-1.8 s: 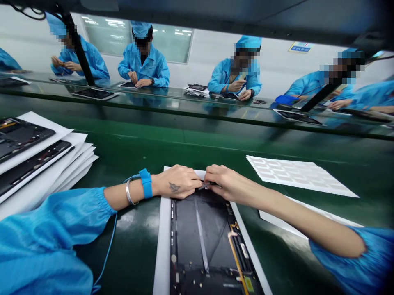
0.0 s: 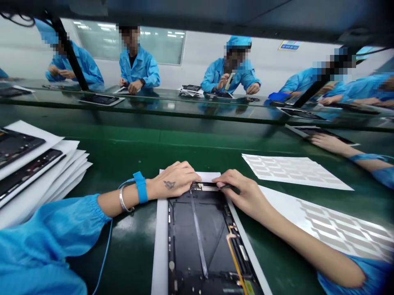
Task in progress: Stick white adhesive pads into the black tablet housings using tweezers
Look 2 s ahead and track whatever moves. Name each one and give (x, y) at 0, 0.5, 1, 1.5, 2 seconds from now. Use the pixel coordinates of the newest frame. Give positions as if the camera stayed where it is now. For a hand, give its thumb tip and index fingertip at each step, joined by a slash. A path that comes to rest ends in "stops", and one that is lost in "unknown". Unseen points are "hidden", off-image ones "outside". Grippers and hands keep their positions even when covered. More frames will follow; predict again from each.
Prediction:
black tablet housing on white sheet: (206, 239) (218, 196) (169, 122) (179, 121) (179, 121)
black tweezers: (227, 186) (256, 165) (250, 165) (231, 202) (250, 229)
left hand: (192, 182)/(199, 182) (176, 139)/(174, 144) (151, 120)/(148, 110) (217, 209)/(219, 206) (236, 213)/(252, 206)
right hand: (220, 183)/(213, 185) (246, 158)/(235, 160) (242, 158)/(233, 161) (222, 194)/(209, 189) (231, 205)/(219, 200)

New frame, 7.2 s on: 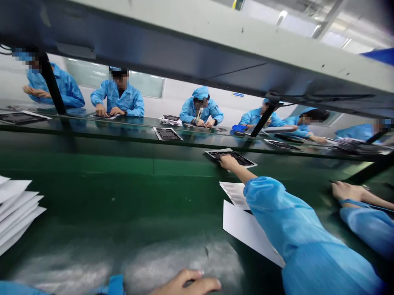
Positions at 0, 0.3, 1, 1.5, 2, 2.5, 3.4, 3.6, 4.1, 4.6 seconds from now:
black tablet housing on white sheet: (231, 157) (201, 158) (197, 211) outside outside outside outside outside stops
black tweezers: hidden hidden outside (344, 263) (336, 259) (332, 255) (211, 209) (209, 211) stops
white adhesive pad: hidden hidden hidden hidden (297, 256) (295, 253) (192, 226) (192, 230) stops
right hand: (216, 164)/(217, 159) (202, 166)/(201, 165) outside/(357, 267) (332, 257)/(311, 257) (315, 248)/(311, 260) (319, 251)/(319, 266) (202, 206)/(203, 217) (201, 208)/(205, 221) (197, 209)/(203, 224) (197, 210)/(204, 224)

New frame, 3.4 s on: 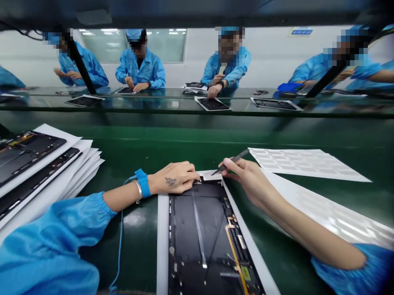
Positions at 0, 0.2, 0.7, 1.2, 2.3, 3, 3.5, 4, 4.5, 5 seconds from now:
black tweezers: (231, 161) (228, 164) (226, 164) (227, 165) (227, 165) (222, 174) (222, 179) (244, 171) (244, 171) (249, 167)
white adhesive pad: (211, 175) (211, 179) (210, 180) (210, 180) (211, 182) (208, 181) (206, 181) (212, 182) stops
left hand: (194, 179)/(198, 181) (191, 178)/(195, 182) (189, 178)/(196, 184) (189, 178)/(195, 184) (188, 179)/(199, 183) (188, 179)/(197, 184) (189, 179)/(196, 184) (193, 182)/(204, 184) (196, 183)/(206, 183) (196, 184)/(208, 183)
right hand: (222, 158)/(223, 170) (221, 161)/(224, 173) (217, 161)/(222, 175) (217, 162)/(223, 175) (216, 163)/(221, 175) (209, 175)/(208, 179) (211, 179)/(207, 180) (230, 170)/(229, 176) (229, 170)/(227, 176) (234, 166)/(230, 171)

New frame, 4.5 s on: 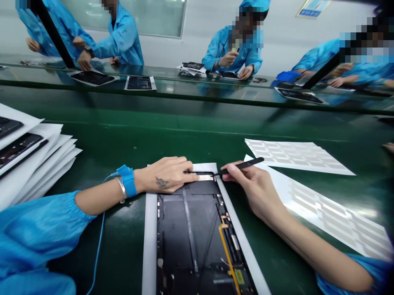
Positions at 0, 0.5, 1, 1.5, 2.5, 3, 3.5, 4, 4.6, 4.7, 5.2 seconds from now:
black tablet housing on white sheet: (195, 231) hidden hidden hidden hidden (165, 265) (178, 275) hidden (220, 286) (219, 272) (179, 118)
black tweezers: (240, 166) (246, 162) (217, 170) (194, 177) (226, 183) (214, 185) (209, 186) (223, 181) (240, 167) (243, 163) (249, 168)
left hand: (188, 178)/(198, 178) (188, 179)/(200, 178) (180, 172)/(187, 177) (181, 173)/(185, 179) (182, 173)/(185, 179) (181, 174)/(185, 179) (181, 172)/(185, 178) (182, 172)/(185, 178) (181, 169)/(189, 163) (181, 170)/(181, 167) (154, 101)/(149, 100)
right hand: (225, 164)/(221, 170) (231, 161)/(225, 166) (210, 169)/(204, 171) (199, 176)/(195, 181) (219, 182)/(211, 186) (207, 181)/(193, 179) (208, 181)/(195, 180) (216, 177)/(210, 183) (226, 162)/(223, 172) (230, 157)/(226, 167) (240, 161)/(233, 169)

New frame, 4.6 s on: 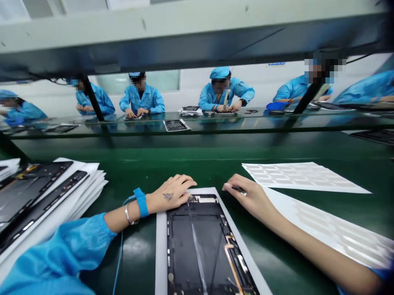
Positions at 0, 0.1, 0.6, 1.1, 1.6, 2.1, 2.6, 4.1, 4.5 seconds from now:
black tablet housing on white sheet: (203, 247) (208, 250) (183, 152) (177, 144) stops
black tweezers: (238, 189) (239, 185) (243, 189) (223, 200) (228, 206) stops
left hand: (189, 194)/(195, 189) (189, 194)/(189, 192) (164, 140)/(160, 139) (200, 182)/(204, 167) (212, 208)/(224, 192) stops
right hand: (224, 185)/(226, 194) (227, 180)/(227, 191) (232, 183)/(231, 191) (217, 198)/(207, 197) (216, 201)/(207, 202) stops

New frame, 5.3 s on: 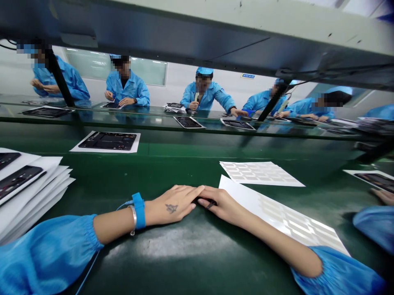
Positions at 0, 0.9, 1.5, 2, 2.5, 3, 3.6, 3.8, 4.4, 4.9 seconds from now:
left hand: (195, 206)/(207, 189) (194, 206)/(206, 189) (195, 205)/(207, 189) (195, 204)/(207, 189) (195, 205)/(208, 189) (195, 205)/(207, 190) (195, 206)/(208, 190) (195, 207)/(204, 194) (195, 205)/(194, 203) (195, 202)/(197, 201)

